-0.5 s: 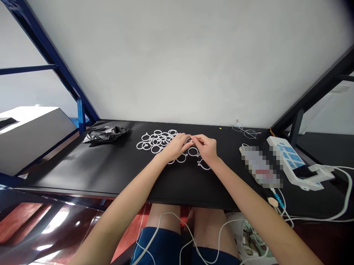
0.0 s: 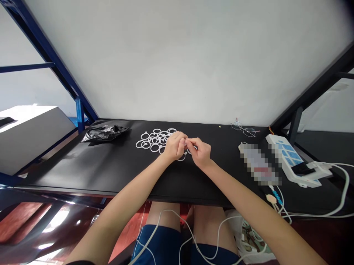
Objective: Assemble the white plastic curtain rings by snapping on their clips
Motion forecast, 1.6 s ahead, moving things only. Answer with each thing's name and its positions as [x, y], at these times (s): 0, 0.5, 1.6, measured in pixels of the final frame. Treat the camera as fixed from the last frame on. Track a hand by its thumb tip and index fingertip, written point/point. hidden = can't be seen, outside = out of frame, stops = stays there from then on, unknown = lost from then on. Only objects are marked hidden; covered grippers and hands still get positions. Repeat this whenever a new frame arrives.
left hand: [184, 140]/[187, 143] [186, 143]/[187, 149] [182, 135]/[183, 135]
right hand: [188, 142]/[186, 144] [188, 143]/[195, 154] [193, 137]/[200, 147]

